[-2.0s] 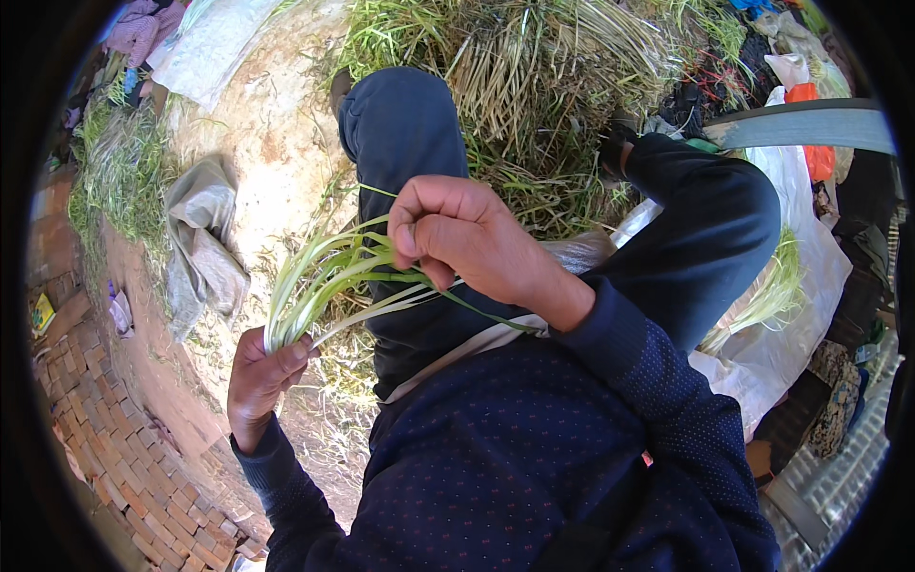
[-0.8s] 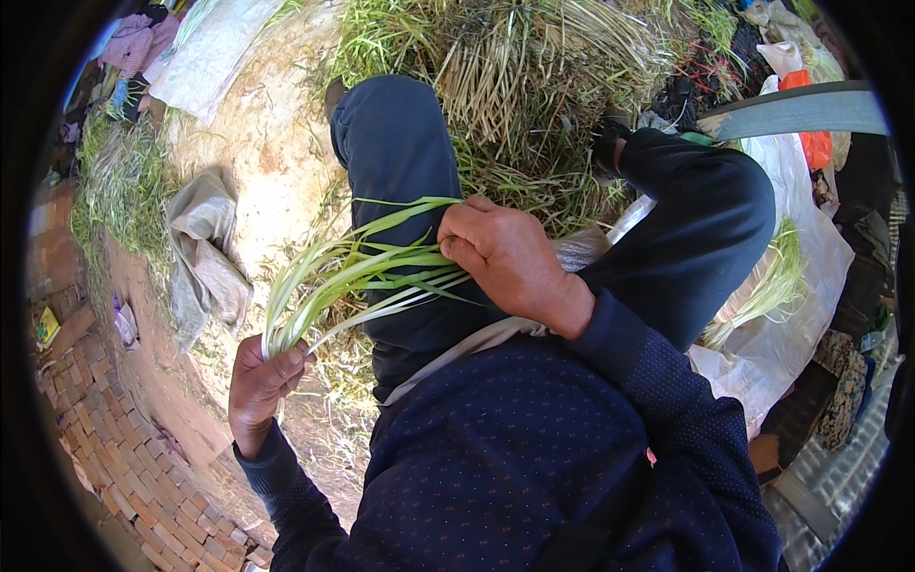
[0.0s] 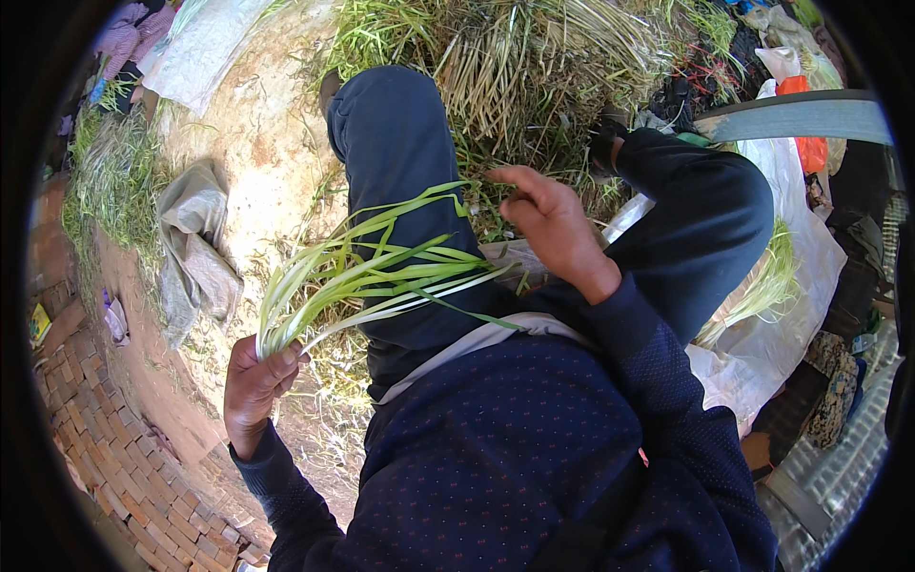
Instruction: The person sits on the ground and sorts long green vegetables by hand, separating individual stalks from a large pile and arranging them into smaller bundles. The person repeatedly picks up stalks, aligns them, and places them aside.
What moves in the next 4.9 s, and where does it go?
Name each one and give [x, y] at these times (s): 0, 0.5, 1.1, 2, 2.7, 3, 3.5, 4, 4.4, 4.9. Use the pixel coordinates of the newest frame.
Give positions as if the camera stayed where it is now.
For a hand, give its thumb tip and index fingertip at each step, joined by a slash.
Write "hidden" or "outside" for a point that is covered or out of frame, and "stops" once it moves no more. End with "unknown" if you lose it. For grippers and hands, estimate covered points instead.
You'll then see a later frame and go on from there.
right hand: [511, 206]/[496, 183] [495, 192]/[489, 195] [495, 231]/[473, 215] [523, 203]/[518, 211] [527, 242]/[505, 226] [505, 269]/[493, 269] [543, 212]/[537, 214] [506, 319]/[502, 317] [494, 308]/[494, 317] [488, 323]/[490, 323]

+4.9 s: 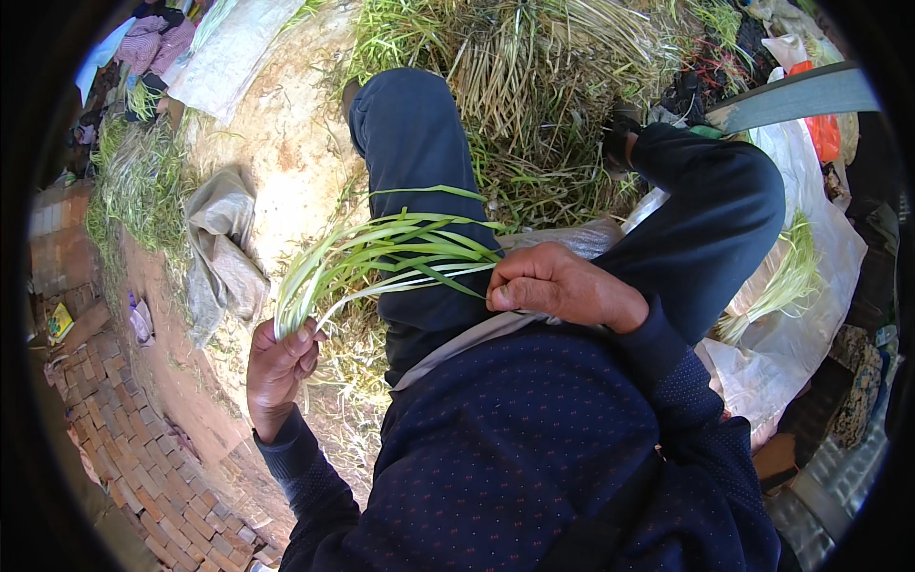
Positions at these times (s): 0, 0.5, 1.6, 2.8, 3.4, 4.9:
bunch of pale green chive stalks: [360, 253] [363, 251] [300, 128] [487, 130] [494, 180] [538, 177]
left hand: [303, 331]/[313, 330] [301, 331]/[312, 330] [258, 88]/[305, 53] [498, 103]/[503, 98] [503, 153]/[509, 156] [523, 264]/[520, 279]
right hand: [499, 301]/[502, 304] [509, 283]/[510, 283] [557, 219]/[556, 221] [496, 183]/[495, 198] [500, 226]/[496, 234] [535, 196]/[524, 203]

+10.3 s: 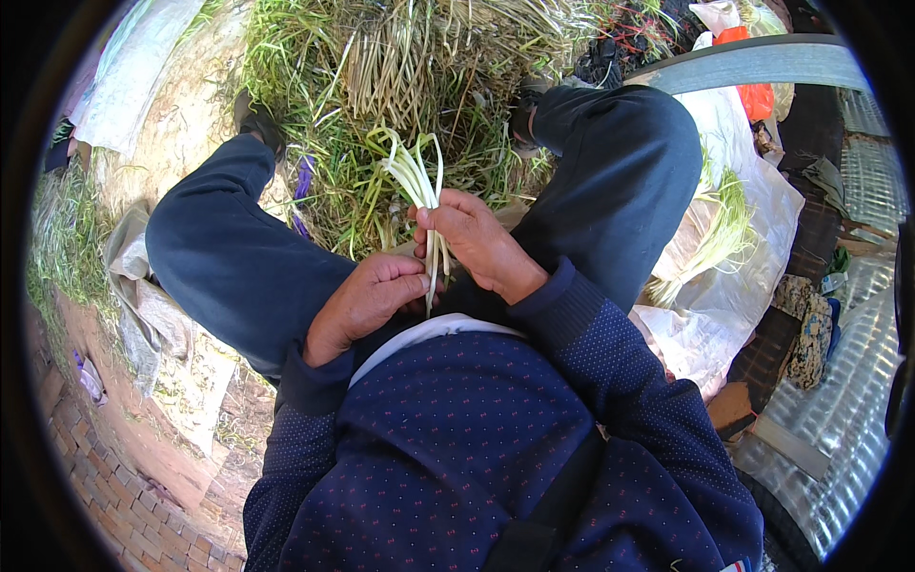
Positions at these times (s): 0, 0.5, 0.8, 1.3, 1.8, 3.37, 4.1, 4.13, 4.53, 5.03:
bunch of pale green chive stalks: [422, 186] [421, 185] [421, 186] [421, 186] [421, 185] [418, 185] [426, 176] [427, 174] [379, 196] [342, 183]
left hand: [429, 280]/[442, 290] [426, 276]/[441, 288] [427, 275]/[439, 288] [427, 275]/[441, 284] [424, 274]/[435, 286] [421, 267]/[430, 278] [410, 244]/[420, 252] [406, 236]/[418, 244] [358, 168]/[394, 161] [286, 110]/[313, 92]
right hand: [421, 211]/[411, 218] [420, 213]/[411, 218] [420, 214]/[411, 218] [420, 213]/[411, 218] [419, 213]/[411, 216] [417, 211]/[418, 220] [428, 204]/[417, 205] [428, 204]/[417, 205] [402, 240]/[394, 232] [410, 254]/[406, 242]

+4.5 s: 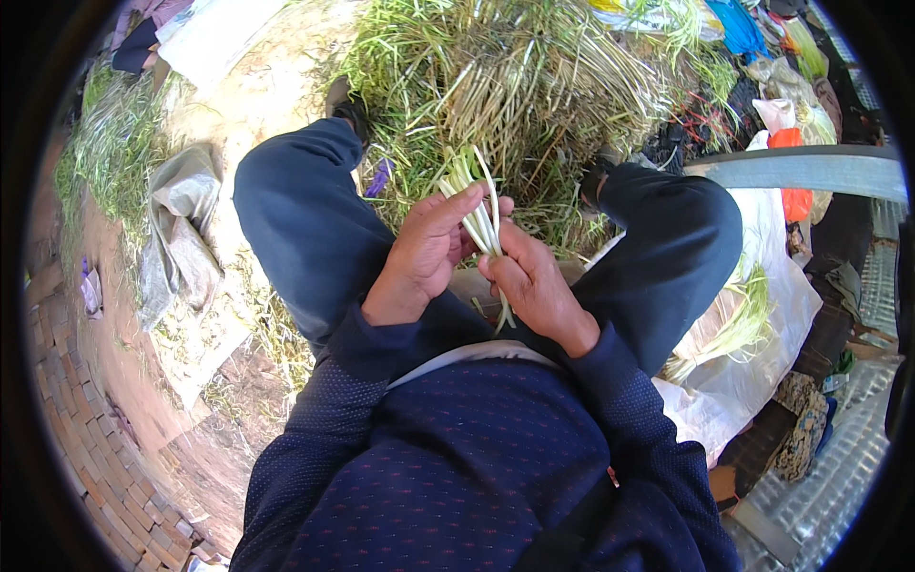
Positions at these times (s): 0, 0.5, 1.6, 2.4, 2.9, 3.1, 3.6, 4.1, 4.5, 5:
bunch of pale green chive stalks: [479, 217] [455, 195] [364, 209] [469, 228] [629, 229] [566, 254] [536, 274] [497, 151] [528, 184] [506, 182]
left hand: [469, 187]/[496, 191] [422, 112]/[447, 105] [247, 112]/[278, 94] [181, 190]/[194, 171] [398, 101]/[410, 54] [548, 267]/[598, 189] [554, 300]/[587, 245] [504, 178]/[528, 177] [532, 212]/[545, 212] [517, 187]/[527, 199]
right hand: [489, 262]/[482, 254] [500, 275]/[497, 264] [555, 350]/[558, 344] [604, 313]/[605, 304] [659, 289]/[662, 279] [600, 301]/[612, 290] [547, 294]/[553, 281] [667, 208]/[651, 191] [607, 180]/[583, 173] [606, 178]/[586, 180]

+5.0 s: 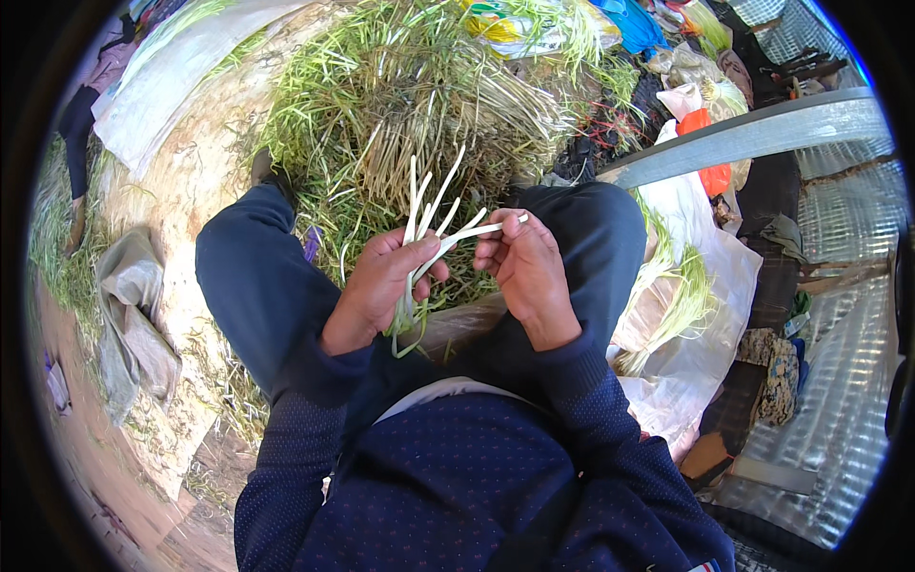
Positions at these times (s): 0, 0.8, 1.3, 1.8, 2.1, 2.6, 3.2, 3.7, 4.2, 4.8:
bunch of pale green chive stalks: [425, 236] [423, 236] [445, 243] [436, 249] [461, 252] [453, 243] [407, 226] [432, 230] [468, 236] [463, 241]
left hand: [435, 239]/[446, 247] [433, 243]/[443, 245] [447, 261]/[459, 263] [407, 229]/[421, 230] [433, 252]/[449, 258] [450, 265]/[465, 275] [420, 236]/[437, 239] [440, 259]/[442, 277] [458, 261]/[454, 262] [450, 280]/[462, 270]
right hand: [514, 213]/[496, 218] [491, 228]/[476, 230] [470, 232]/[456, 238] [529, 207]/[519, 208] [551, 177]/[538, 178] [501, 184]/[493, 196] [505, 196]/[494, 203] [433, 244]/[433, 251] [495, 205]/[493, 215] [484, 201]/[468, 202]

